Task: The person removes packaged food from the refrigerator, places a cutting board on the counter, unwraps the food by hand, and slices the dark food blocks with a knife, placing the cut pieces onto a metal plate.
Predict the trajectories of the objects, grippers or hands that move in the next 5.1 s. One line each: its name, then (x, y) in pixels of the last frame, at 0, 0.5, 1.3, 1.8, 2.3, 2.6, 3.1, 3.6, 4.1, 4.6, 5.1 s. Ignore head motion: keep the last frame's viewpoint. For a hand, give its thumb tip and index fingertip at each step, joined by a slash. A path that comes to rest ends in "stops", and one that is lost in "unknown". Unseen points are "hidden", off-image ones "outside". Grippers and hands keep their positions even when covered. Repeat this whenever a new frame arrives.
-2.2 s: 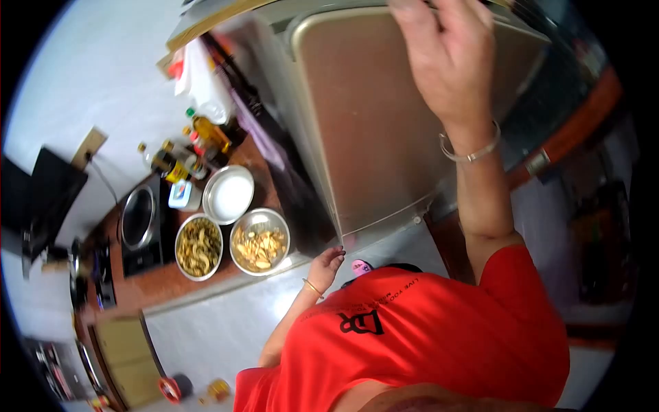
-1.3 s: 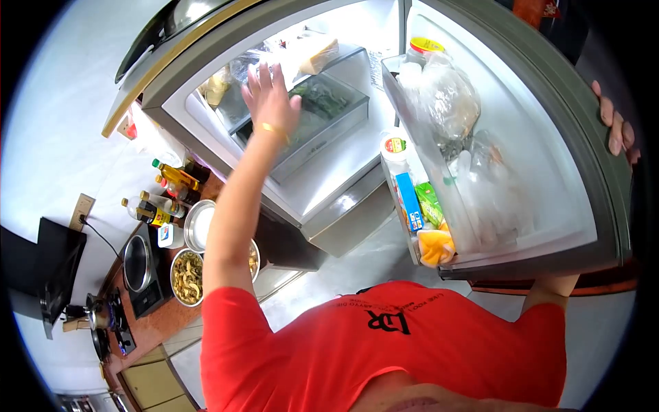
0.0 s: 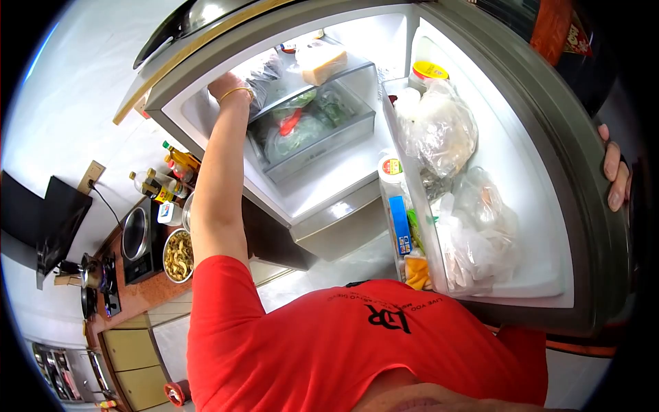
refrigerator door: (510, 185) (510, 183) (472, 193) (454, 217) (349, 210) (276, 261) (202, 306) (328, 359) (497, 190) (458, 186) (417, 229)
translucent plastic bag for dark food blocks: (257, 74) (268, 77) (286, 266) (173, 342) (127, 316) (139, 296) (132, 292) stops
pale tofu block in clear bag: (322, 62) (322, 62) (322, 62) (322, 62) (322, 62) (322, 62) (322, 62) (322, 62) (335, 54) (355, 52) (243, 260)
left hand: (221, 66)/(223, 63) (209, 58)/(215, 55) (252, 224)/(256, 222) (141, 340)/(142, 335) (115, 314)/(116, 316) (133, 291)/(130, 293) (137, 284)/(125, 283) (248, 243)/(242, 204) (329, 22)/(320, 14) (348, 40)/(344, 42) (217, 227)/(233, 228)
right hand: (610, 220)/(626, 206) (605, 225)/(619, 216) (619, 184)/(626, 158) unknown

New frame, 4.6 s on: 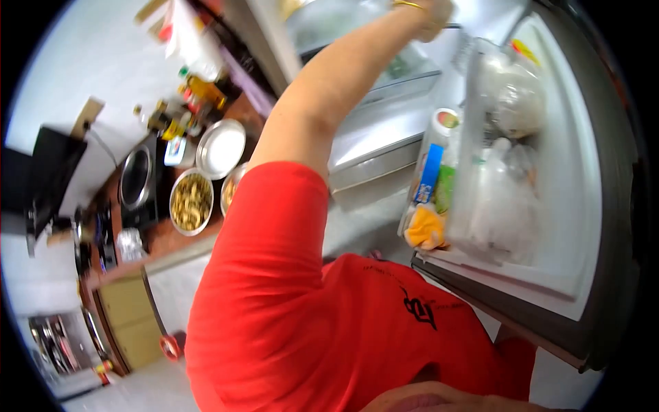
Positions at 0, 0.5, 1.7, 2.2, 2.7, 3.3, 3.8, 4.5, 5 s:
refrigerator door: (535, 185) (499, 209) (183, 302) (183, 302) (183, 302) hidden hidden hidden hidden
translucent plastic bag for dark food blocks: (131, 245) (131, 245) (131, 245) (131, 245) (131, 245) (138, 243) (115, 269) (103, 319) (95, 310)
pale tofu block in clear bag: (435, 16) (294, 221) (223, 335) (224, 357) (209, 374) (215, 367) (172, 353) (149, 358) (132, 356)
left hand: (440, 6)/(429, 4) (302, 177)/(317, 179) (212, 337)/(216, 334) (216, 361)/(220, 358) (205, 378)/(206, 375) (210, 376)/(211, 374) (169, 361)/(169, 358) (144, 361)/(145, 358) (127, 360)/(129, 357)

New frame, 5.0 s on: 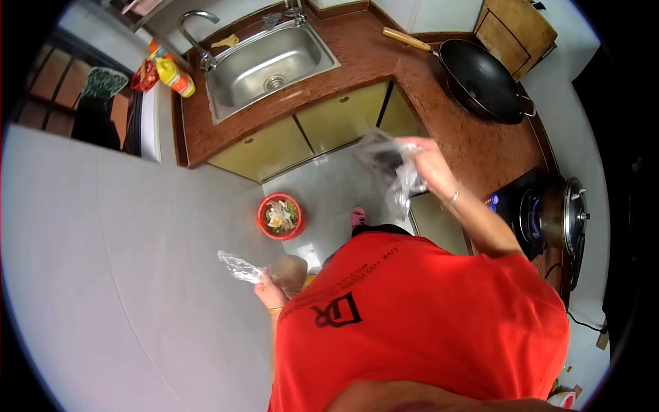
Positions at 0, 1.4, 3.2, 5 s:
translucent plastic bag for dark food blocks: (391, 167) (365, 17) stops
pale tofu block in clear bag: (280, 274) (199, 126) (194, 122) (194, 122)
round metal plate: hidden hidden outside (358, 47)
left hand: (263, 268)/(272, 268) (187, 119)/(186, 118) (236, 129)/(238, 129) unknown
right hand: (407, 155)/(394, 147) outside outside unknown

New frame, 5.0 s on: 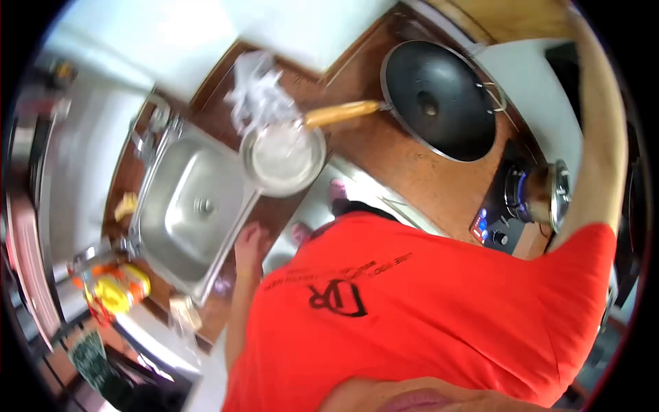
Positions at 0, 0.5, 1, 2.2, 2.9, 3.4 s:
round metal plate: (282, 157) (282, 157) (282, 157) (424, 197) (437, 145) (481, 184)
wooden cutting board: hidden (401, 44) (217, 265) (288, 220) (349, 201) (381, 194)

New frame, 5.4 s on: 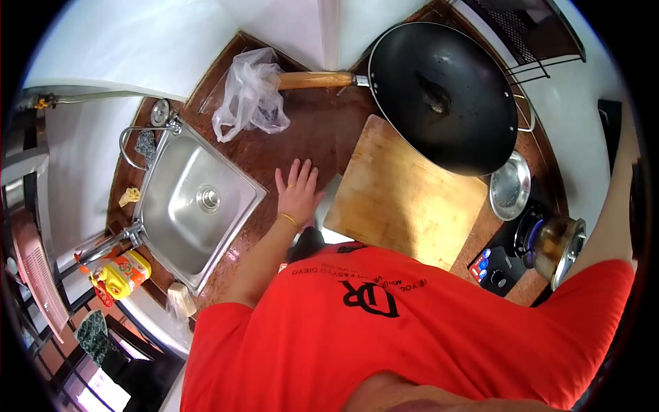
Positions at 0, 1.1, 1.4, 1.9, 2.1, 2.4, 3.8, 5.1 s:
translucent plastic bag for dark food blocks: (250, 95) (262, 94) (254, 98) (238, 135) (243, 141) (253, 145) (255, 134) (235, 140)
dark red food block: hidden hidden hidden hidden hidden hidden (236, 139) (179, 240)

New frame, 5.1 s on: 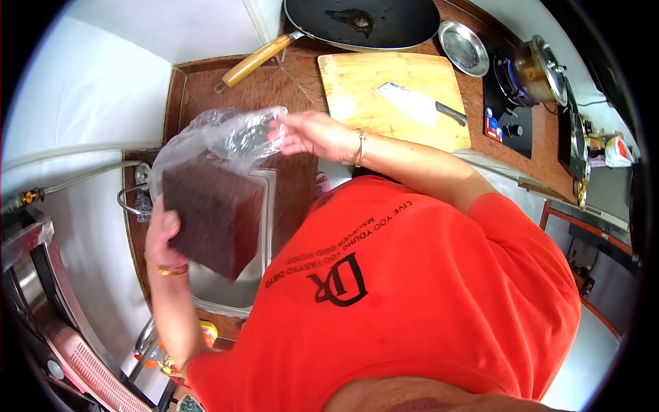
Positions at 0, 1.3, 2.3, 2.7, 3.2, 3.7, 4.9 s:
translucent plastic bag for dark food blocks: (221, 139) (222, 169) (222, 169) (219, 177) (227, 152) (241, 156) (237, 181)
kitchen knife with black handle: (420, 104) (458, 117) (434, 93) stops
dark red food block: (213, 214) (412, 77) (393, 97) stops
dark red food block: (247, 136) (247, 138) (247, 138) (247, 138) (247, 138) (247, 138) (263, 183)
left hand: (179, 211)/(196, 173) (406, 90)/(409, 69) (284, 205)/(282, 181) (226, 252)/(230, 248) (213, 173)/(208, 158) (239, 164)/(223, 156) (253, 194)/(259, 181)
right hand: (283, 112)/(273, 127) (463, 141)/(461, 141) (403, 110)/(400, 92) (257, 199)/(243, 171) (274, 137)/(238, 105) (302, 136)/(273, 100) (265, 138)/(250, 121)

